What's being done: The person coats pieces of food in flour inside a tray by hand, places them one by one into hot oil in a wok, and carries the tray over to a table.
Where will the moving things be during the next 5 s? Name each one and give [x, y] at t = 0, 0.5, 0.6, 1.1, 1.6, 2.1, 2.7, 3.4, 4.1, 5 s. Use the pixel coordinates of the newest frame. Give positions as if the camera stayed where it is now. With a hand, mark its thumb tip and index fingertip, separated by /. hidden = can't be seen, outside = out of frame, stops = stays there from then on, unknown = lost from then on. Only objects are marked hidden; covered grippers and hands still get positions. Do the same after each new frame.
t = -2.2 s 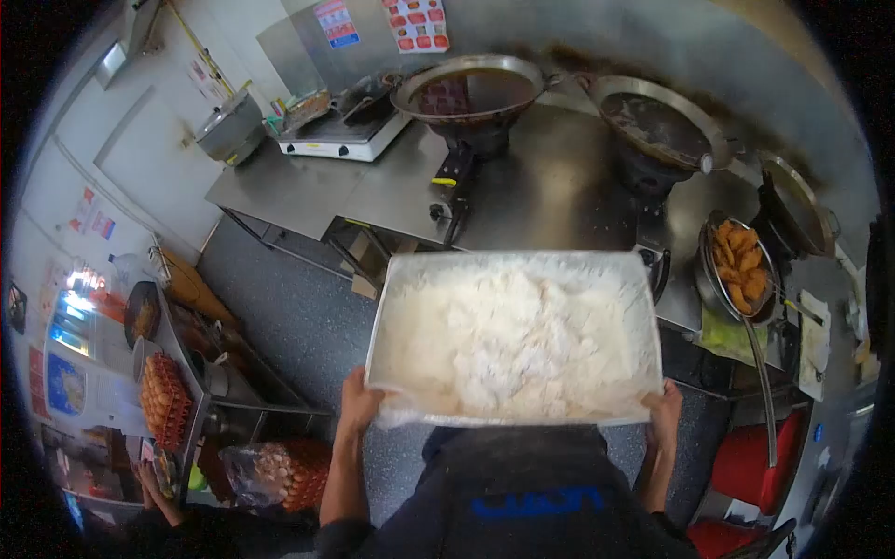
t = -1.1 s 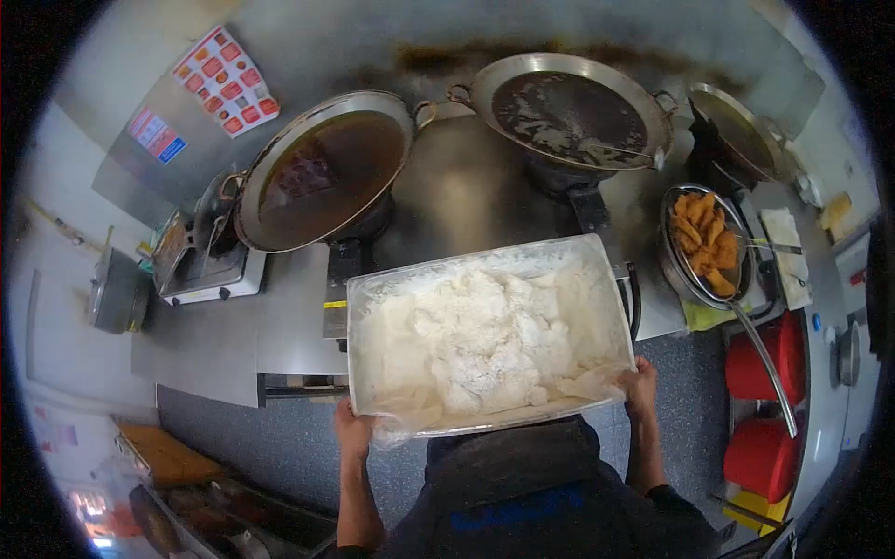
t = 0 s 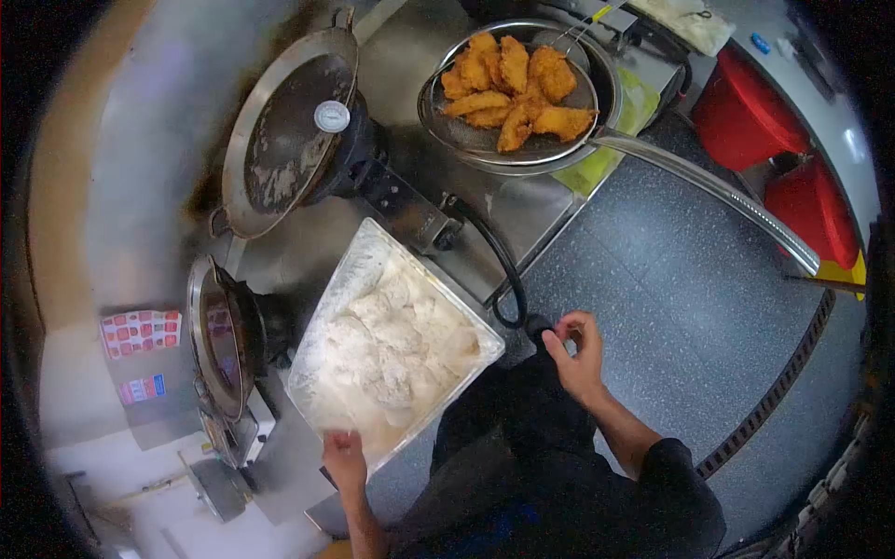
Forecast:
left hand: [356, 438]/[347, 440] [441, 362]/[431, 358] [438, 364]/[432, 359] [449, 355]/[447, 350] [418, 381]/[411, 387] [400, 426]/[391, 434] [433, 440]/[424, 436] [538, 353]/[533, 342] [460, 244]/[472, 244] [480, 234]/[483, 237]
right hand: [549, 335]/[563, 323] [468, 382]/[465, 376] [471, 380]/[467, 371] [472, 380]/[467, 370] [440, 376]/[437, 369] [383, 358]/[388, 353] [404, 333]/[393, 330] [352, 323]/[354, 317] [347, 304]/[347, 305] [367, 296]/[356, 305]

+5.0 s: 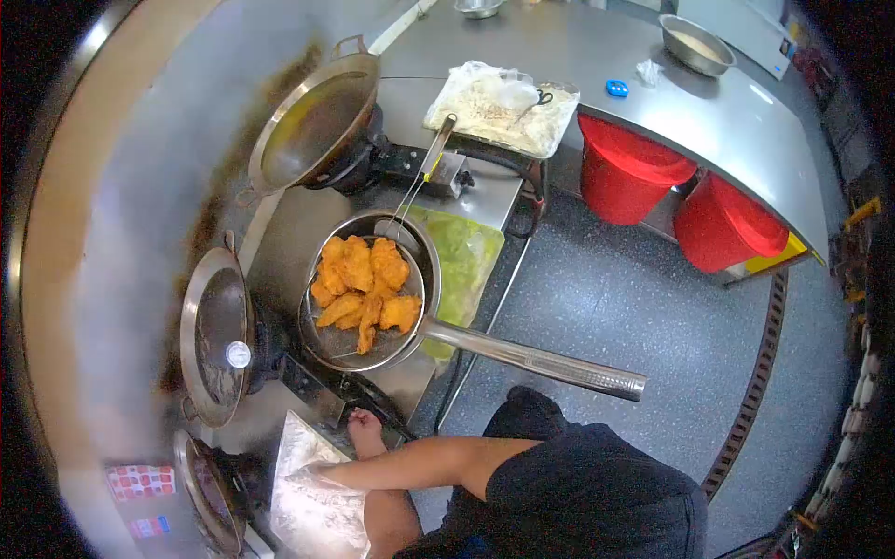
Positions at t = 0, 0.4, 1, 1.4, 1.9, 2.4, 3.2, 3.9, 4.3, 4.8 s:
flour-coated food piece: hidden hidden hidden hidden hidden hidden [291, 539] [283, 557] outside [301, 555]
left hand: [361, 417]/[366, 416] [365, 413]/[368, 412] [406, 529]/[407, 519] outside outside outside outside/[266, 548] outside/[263, 546] outside/[264, 545] [275, 558]/[272, 539]
right hand: [285, 483]/[285, 483] [274, 490]/[277, 500] [290, 495]/[293, 497] [298, 498]/[298, 493] [302, 506]/[301, 499] [301, 497]/[300, 491] [298, 549]/[292, 543] outside outside outside

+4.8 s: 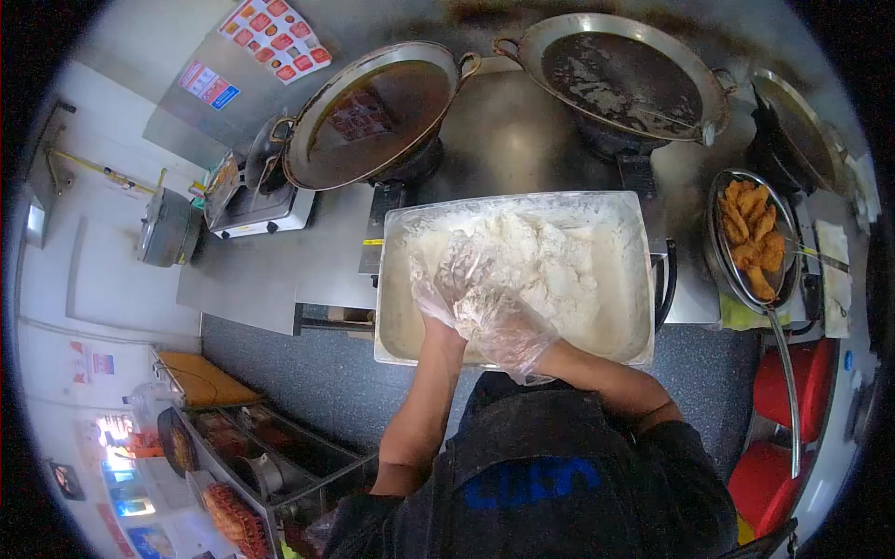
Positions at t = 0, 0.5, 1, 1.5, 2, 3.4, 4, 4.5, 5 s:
flour-coated food piece: hidden hidden hidden hidden hidden [539, 253] [524, 266] [546, 249] [620, 77]
left hand: [421, 259]/[452, 237] [434, 259]/[431, 234] [522, 239]/[518, 234] [531, 240]/[525, 237] [519, 264]/[516, 245] [456, 293]/[452, 290] [439, 306]/[438, 294] [434, 299]/[427, 282] [448, 308]/[451, 297]
right hand: [470, 331]/[462, 317] [503, 305]/[497, 292] [563, 267]/[565, 258] [546, 282]/[552, 279] [585, 255]/[574, 258] [516, 261]/[521, 249] [537, 260]/[549, 256] [556, 264]/[572, 248] [625, 63]/[622, 53]

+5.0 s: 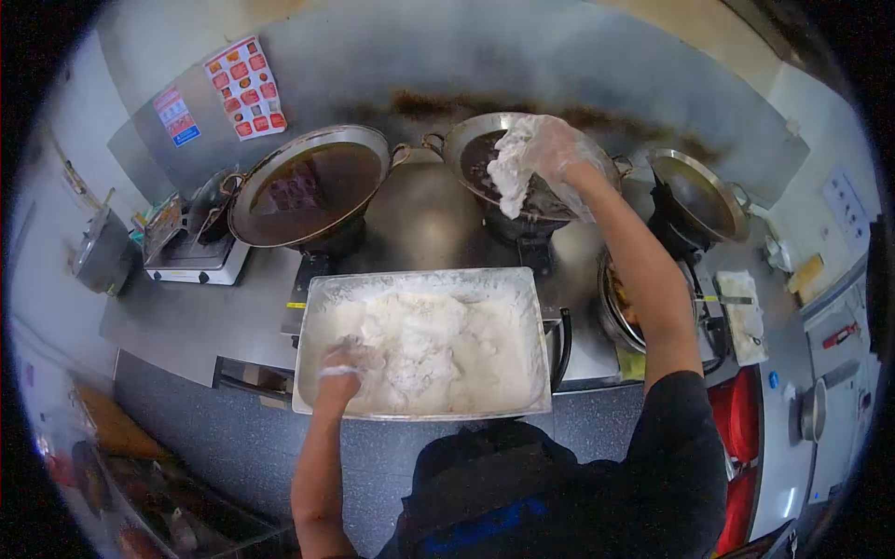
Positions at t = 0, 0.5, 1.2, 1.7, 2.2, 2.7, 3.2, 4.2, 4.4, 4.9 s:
flour-coated food piece: [512, 170] [530, 180] [528, 196] [528, 196] [528, 196] hidden hidden hidden hidden hidden
flour-coated food piece: hidden hidden [367, 317] [385, 307] [498, 168] [534, 188] [518, 193] hidden hidden hidden
left hand: [363, 362]/[365, 353] [352, 366]/[350, 348] [350, 335]/[341, 313] [366, 345]/[357, 319] [384, 367]/[374, 339] [400, 398]/[391, 396] [404, 388]/[400, 392] [401, 360]/[387, 349] [390, 355]/[376, 349] [397, 362]/[392, 347]
right hand: [519, 159]/[519, 150] [533, 174]/[532, 166] [419, 299]/[403, 308] [411, 308]/[417, 303] [503, 169]/[493, 157] [537, 188]/[539, 182] [471, 283]/[461, 282] [471, 321]/[476, 313] [471, 322]/[472, 317] [454, 311]/[454, 299]

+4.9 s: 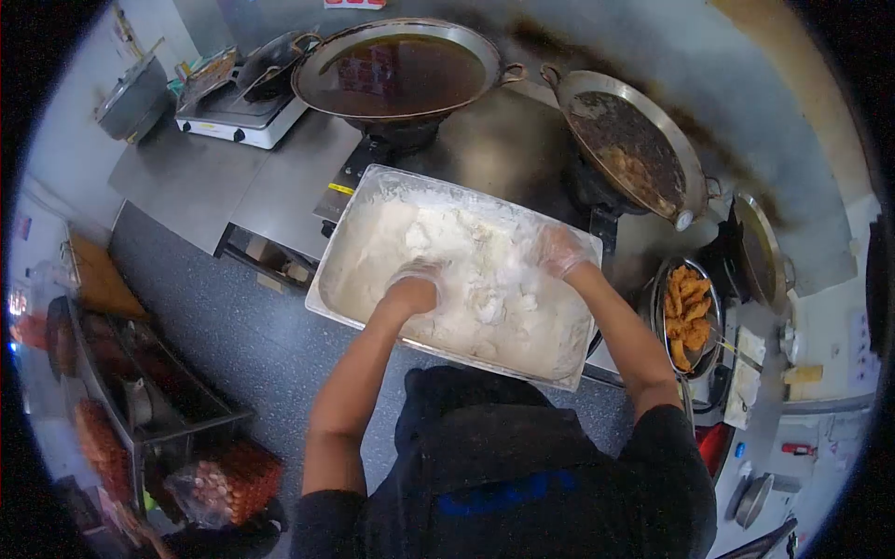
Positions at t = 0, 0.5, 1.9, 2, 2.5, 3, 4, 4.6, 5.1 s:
flour-coated food piece: [529, 254] [515, 271] [541, 268] [557, 258] [666, 145] [646, 172] [674, 189] hidden hidden
flour-coated food piece: hidden hidden hidden hidden hidden hidden [512, 269] [515, 274] [522, 284]
left hand: [441, 286]/[439, 267] [419, 285]/[416, 283] [408, 255]/[404, 236] [404, 258]/[402, 237] [416, 273]/[406, 253] [422, 271]/[412, 256] [492, 232]/[480, 171] [489, 330]/[480, 328] [490, 320]/[486, 314]
right hand: [527, 255]/[531, 243] [510, 273]/[516, 256] [544, 283]/[546, 278] [556, 273]/[558, 268] [683, 134]/[688, 132] [655, 169]/[656, 160] [517, 274]/[494, 265] [521, 300]/[524, 289] [527, 298]/[529, 292]

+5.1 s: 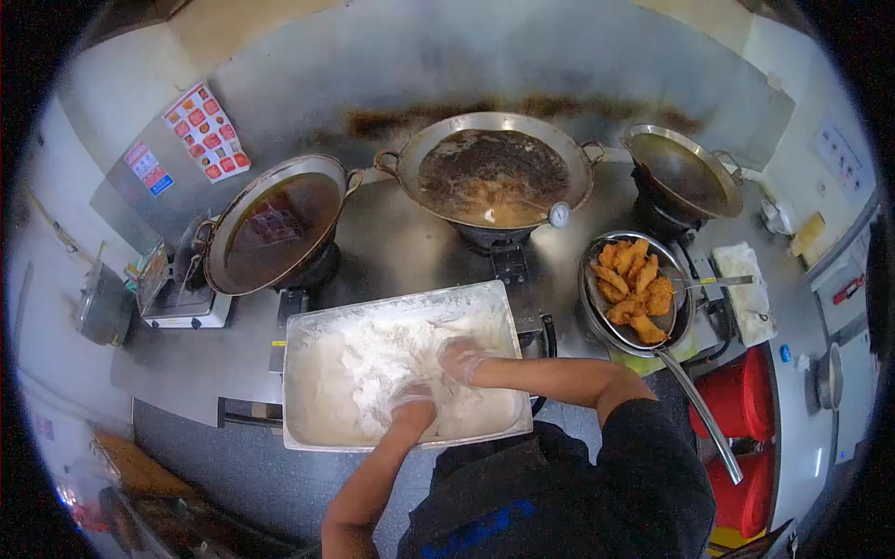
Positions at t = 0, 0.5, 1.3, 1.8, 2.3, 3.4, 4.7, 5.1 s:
flour-coated food piece: [445, 358] [435, 216] hidden hidden hidden hidden hidden hidden
flour-coated food piece: hidden hidden [334, 378] [356, 366] [383, 341] [550, 186] hidden hidden
flour-coated food piece: hidden hidden hidden hidden hidden hidden [400, 359] [401, 340]
left hand: [428, 402]/[426, 397] [406, 404]/[402, 403] [326, 378]/[318, 386] [337, 358]/[329, 354] [313, 357]/[298, 329] [360, 419]/[357, 424] [329, 406]/[331, 405] [329, 387]/[328, 380]
right hand: [454, 368]/[455, 361] [442, 202]/[449, 191] [404, 210]/[396, 188] [356, 388]/[351, 362] [375, 357]/[378, 337] [557, 162]/[558, 156] [401, 364]/[399, 357] [410, 339]/[410, 325]

